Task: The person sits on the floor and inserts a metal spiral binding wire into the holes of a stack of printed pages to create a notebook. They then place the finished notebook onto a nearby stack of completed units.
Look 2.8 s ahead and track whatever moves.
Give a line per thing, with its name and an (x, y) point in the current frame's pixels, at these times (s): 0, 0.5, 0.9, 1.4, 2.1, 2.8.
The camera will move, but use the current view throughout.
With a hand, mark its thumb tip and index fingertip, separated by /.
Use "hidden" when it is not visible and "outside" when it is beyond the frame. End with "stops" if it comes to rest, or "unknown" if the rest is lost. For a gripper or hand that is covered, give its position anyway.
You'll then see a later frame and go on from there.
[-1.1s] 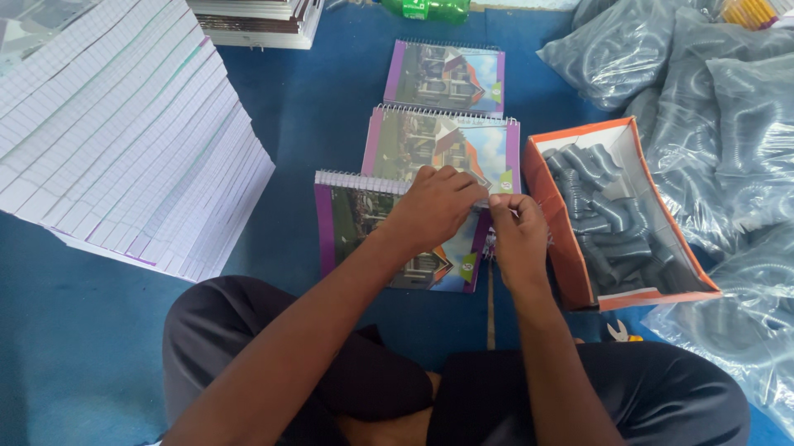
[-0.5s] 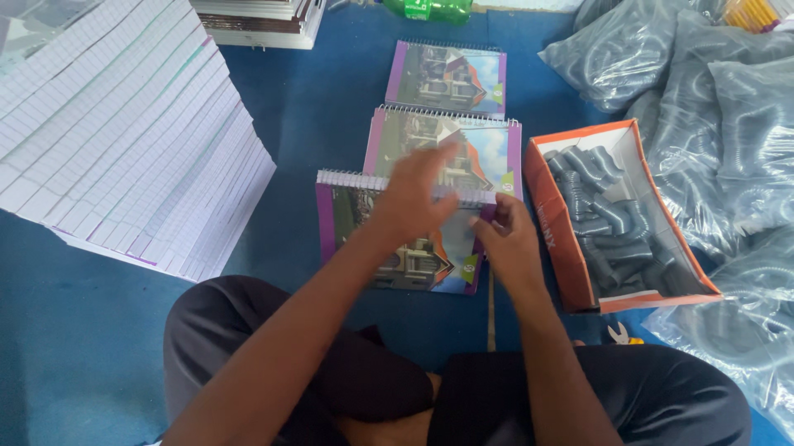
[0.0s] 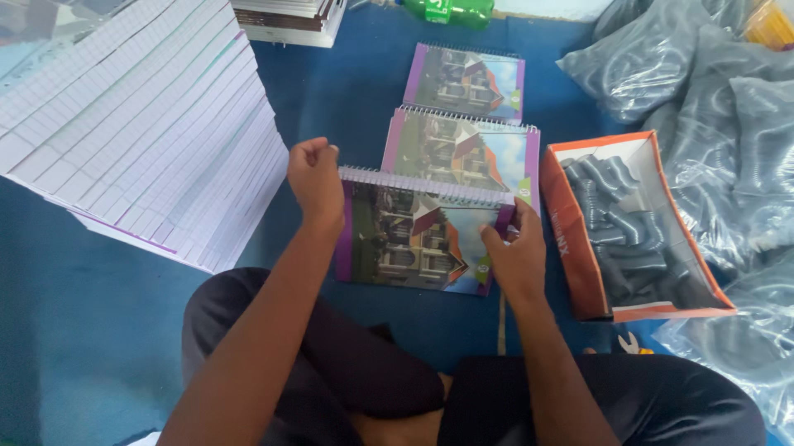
purple spiral-bound notebook with house cover: (421, 233) (415, 233) (437, 213) (478, 140) (476, 150) (465, 150)
left hand: (333, 146)/(324, 140) (362, 198)/(347, 180) (375, 178)/(360, 171) (414, 102)/(400, 73) (416, 123)/(410, 97) (419, 125)/(410, 99)
right hand: (483, 227)/(512, 197) (477, 233)/(494, 220) (515, 205)/(522, 195) (575, 130)/(582, 116) (564, 123)/(601, 87) (481, 122)/(474, 96)

